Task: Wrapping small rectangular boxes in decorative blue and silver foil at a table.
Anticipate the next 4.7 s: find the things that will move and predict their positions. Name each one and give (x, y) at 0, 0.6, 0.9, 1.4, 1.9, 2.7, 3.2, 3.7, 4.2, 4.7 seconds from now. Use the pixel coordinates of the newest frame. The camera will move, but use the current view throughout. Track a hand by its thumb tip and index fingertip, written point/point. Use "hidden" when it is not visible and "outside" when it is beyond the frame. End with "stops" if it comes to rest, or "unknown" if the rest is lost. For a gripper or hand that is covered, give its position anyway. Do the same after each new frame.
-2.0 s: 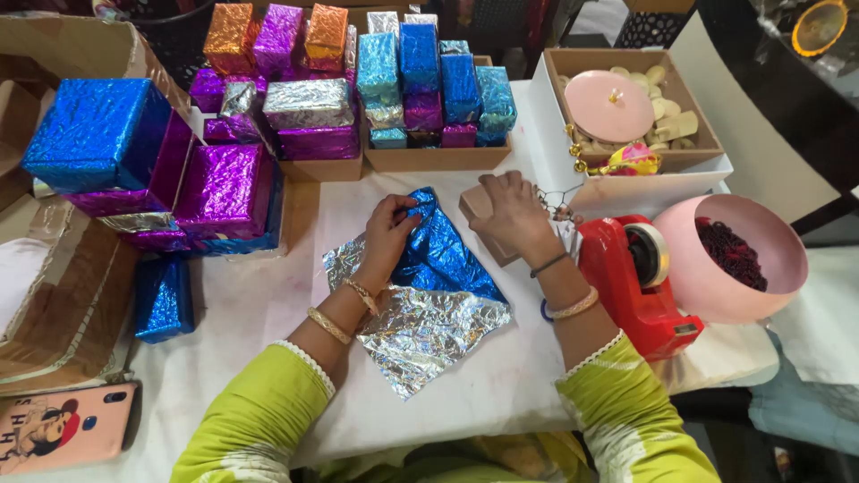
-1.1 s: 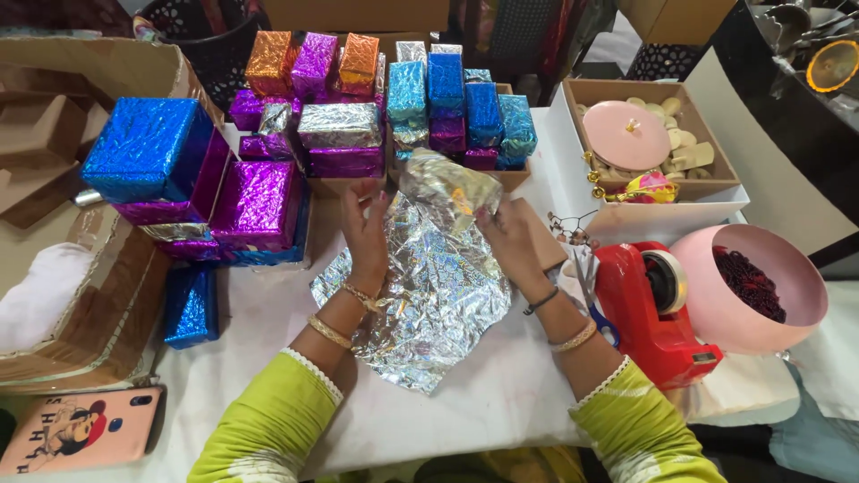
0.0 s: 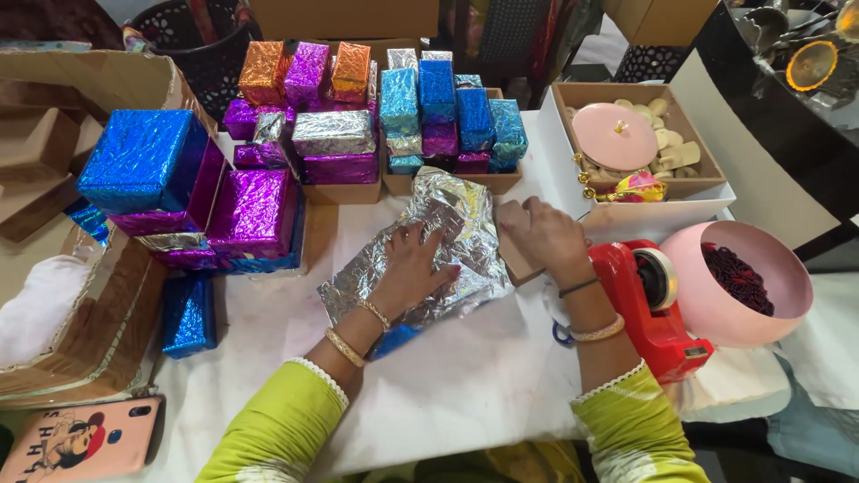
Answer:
blue and silver foil sheet: (429, 262) (414, 268) (411, 280) (418, 290) (428, 293) (430, 305) (435, 267) (444, 263) (435, 262) (438, 282)
small brown cardboard box: (521, 241) (501, 240) (491, 251) (492, 215) (453, 237) (433, 273) (448, 271) stops
left hand: (457, 270)/(442, 230) (448, 268)/(431, 228) (442, 267)/(426, 223) (454, 264)/(430, 232) (397, 243)/(405, 222) (389, 234)/(377, 202) (391, 239)/(376, 201) (393, 248)/(382, 213) (398, 224)/(373, 196) (387, 233)/(393, 221)
right hand: (505, 222)/(528, 211) (481, 261)/(494, 199) (481, 274)/(488, 213) (489, 235)/(532, 176) (443, 265)/(458, 213) (438, 316)/(430, 258) (486, 241)/(502, 203) (501, 221)/(504, 200) (471, 311)/(453, 245) (465, 265)/(494, 233)

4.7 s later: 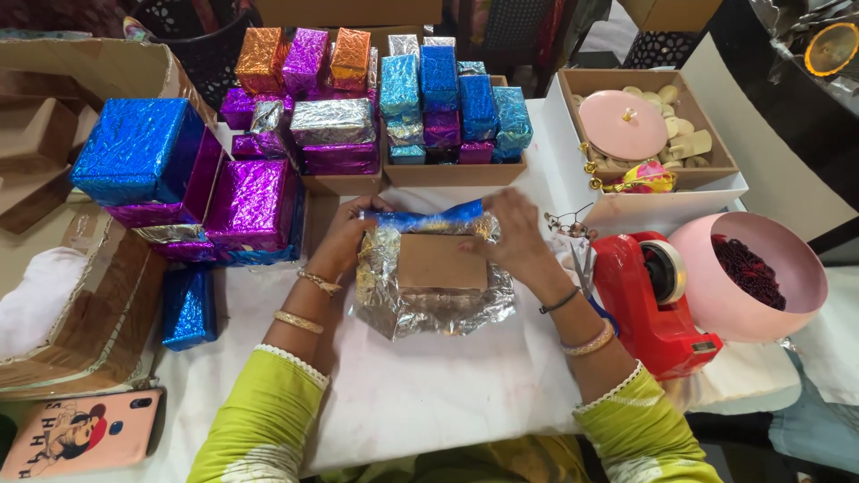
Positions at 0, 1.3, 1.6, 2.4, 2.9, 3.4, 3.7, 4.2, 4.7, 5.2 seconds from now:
blue and silver foil sheet: (432, 272) (433, 268) (434, 269) (431, 266) (422, 267) stops
small brown cardboard box: (442, 266) (467, 257) (468, 256) (466, 253) hidden hidden hidden hidden hidden hidden
left hand: (381, 223)/(387, 211) (413, 282)/(423, 249) (419, 280)/(432, 242) (418, 278)/(428, 242) (397, 243)/(390, 233) (349, 230)/(358, 216) (411, 275)/(417, 234) (407, 281)/(410, 228) (362, 280)/(371, 213) (395, 278)/(424, 253)
right hand: (459, 256)/(489, 224) (480, 271)/(471, 210) (488, 248)/(487, 206) (486, 229)/(476, 208) (452, 279)/(439, 255) (452, 273)/(447, 261) (456, 279)/(451, 273) (438, 277)/(446, 258) (445, 277)/(443, 257) (437, 290)/(442, 266)

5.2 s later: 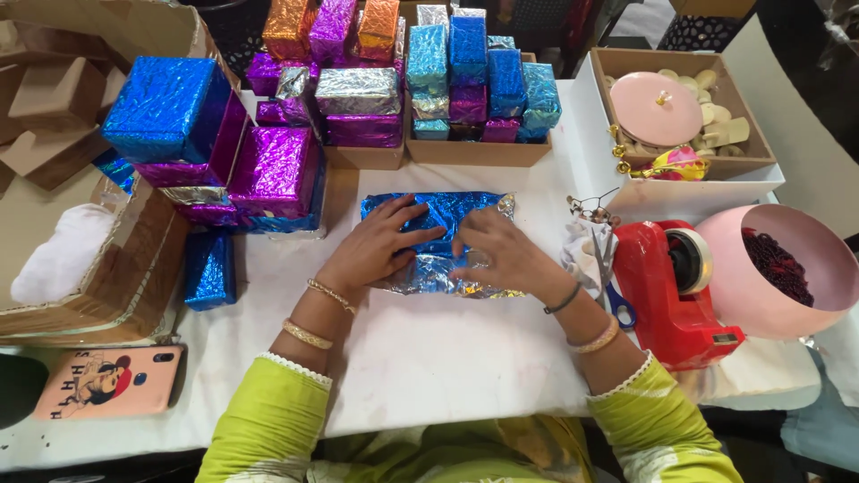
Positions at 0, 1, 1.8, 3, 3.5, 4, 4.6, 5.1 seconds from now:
blue and silver foil sheet: (436, 241) (433, 241) (431, 226) (423, 221) (430, 214) (439, 216) stops
left hand: (412, 254)/(444, 231) (406, 258)/(441, 234) (407, 260)/(438, 234) (368, 214)/(367, 204) (445, 255)/(444, 221) (440, 256)/(443, 217) (441, 249)/(446, 216) (431, 226)/(417, 209)
right hand: (455, 269)/(462, 244) (474, 293)/(463, 279) (456, 241)/(463, 233) (456, 220)/(462, 210) (456, 216)/(463, 206) (486, 201)/(495, 191) (453, 213)/(452, 196) (451, 218)/(460, 210)

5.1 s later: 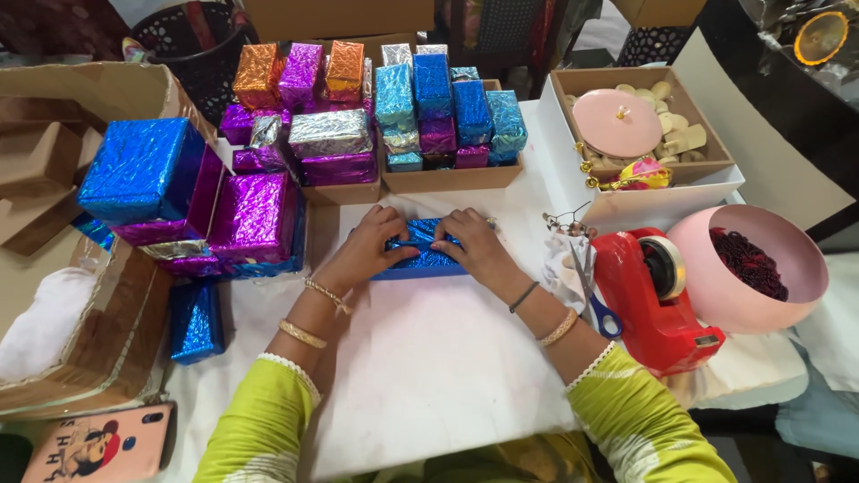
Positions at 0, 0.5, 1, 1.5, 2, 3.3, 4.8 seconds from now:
piece of clear tape: hidden hidden hidden hidden hidden (727, 329) (698, 350)
left hand: (415, 257)/(401, 242) (416, 248)/(402, 242) (416, 245)/(404, 240) (410, 241)/(405, 234) (422, 263)/(432, 242) stops
right hand: (434, 248)/(442, 238) (433, 248)/(439, 239) (431, 239)/(439, 227) (436, 235)/(444, 227) (437, 237)/(445, 229) (738, 329)/(746, 321) (693, 352)/(695, 350)

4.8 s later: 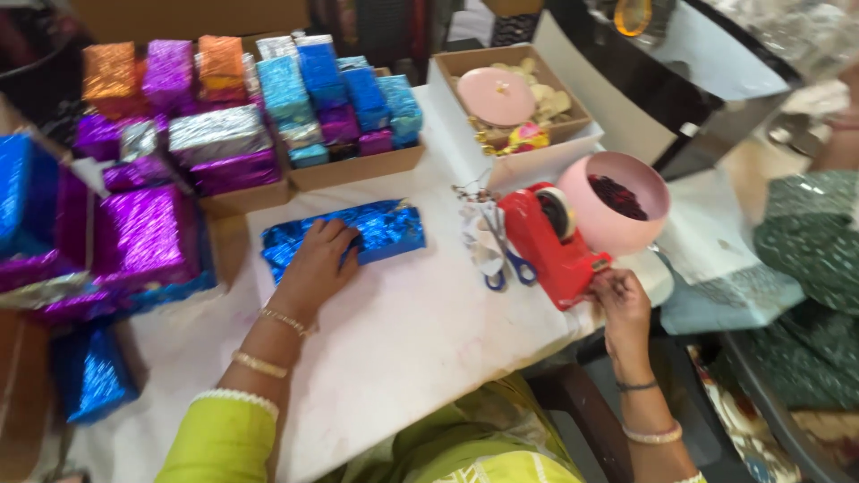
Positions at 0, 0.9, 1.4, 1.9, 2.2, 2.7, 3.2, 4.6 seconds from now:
blue and silver foil sheet: (346, 236) (345, 243) (345, 243) (345, 241) (345, 239) (345, 239) (344, 229) (337, 216)
piece of clear tape: (597, 279) (364, 222) (366, 223) (370, 223) (373, 218) hidden hidden hidden
left hand: (351, 252)/(356, 231) (355, 258)/(357, 238) (356, 259)/(357, 237) (355, 258)/(357, 236) (354, 257)/(356, 235) (359, 255)/(347, 205) (355, 268)/(335, 194) (346, 207)/(300, 166)
right hand: (594, 281)/(596, 279) (368, 230)/(374, 220) (371, 231)/(377, 219) (372, 231)/(376, 203) (375, 222)/(375, 207) (366, 170)/(371, 167) (349, 294)/(379, 283) (363, 238)/(345, 212)

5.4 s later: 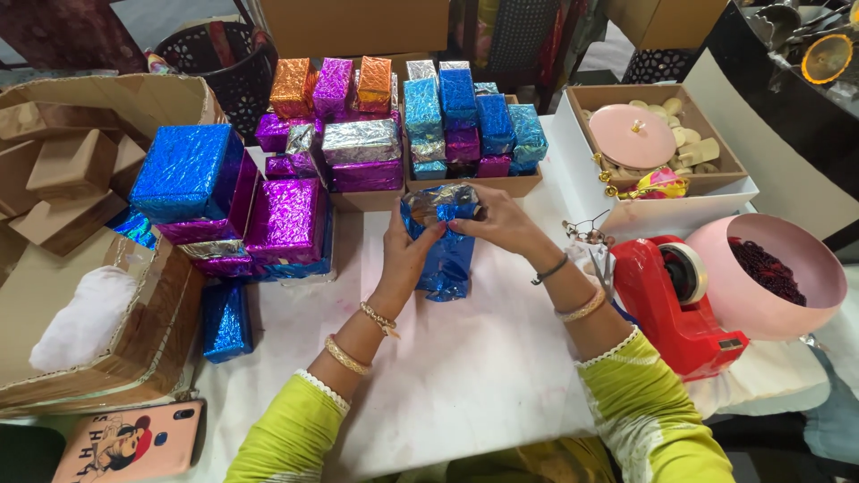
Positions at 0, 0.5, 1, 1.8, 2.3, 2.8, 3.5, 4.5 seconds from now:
left hand: (442, 222)/(427, 197) (423, 229)/(429, 194) (430, 221)/(431, 206) (431, 216)/(422, 200) (432, 218)/(418, 198) (430, 217)/(414, 194) (429, 219)/(411, 197) (416, 229)/(414, 223)
right hand: (452, 226)/(448, 197) (448, 219)/(449, 198) (442, 214)/(460, 188) (440, 218)/(447, 187) (449, 235)/(451, 187) (444, 217)/(453, 181) (440, 222)/(438, 204) (430, 230)/(424, 206)

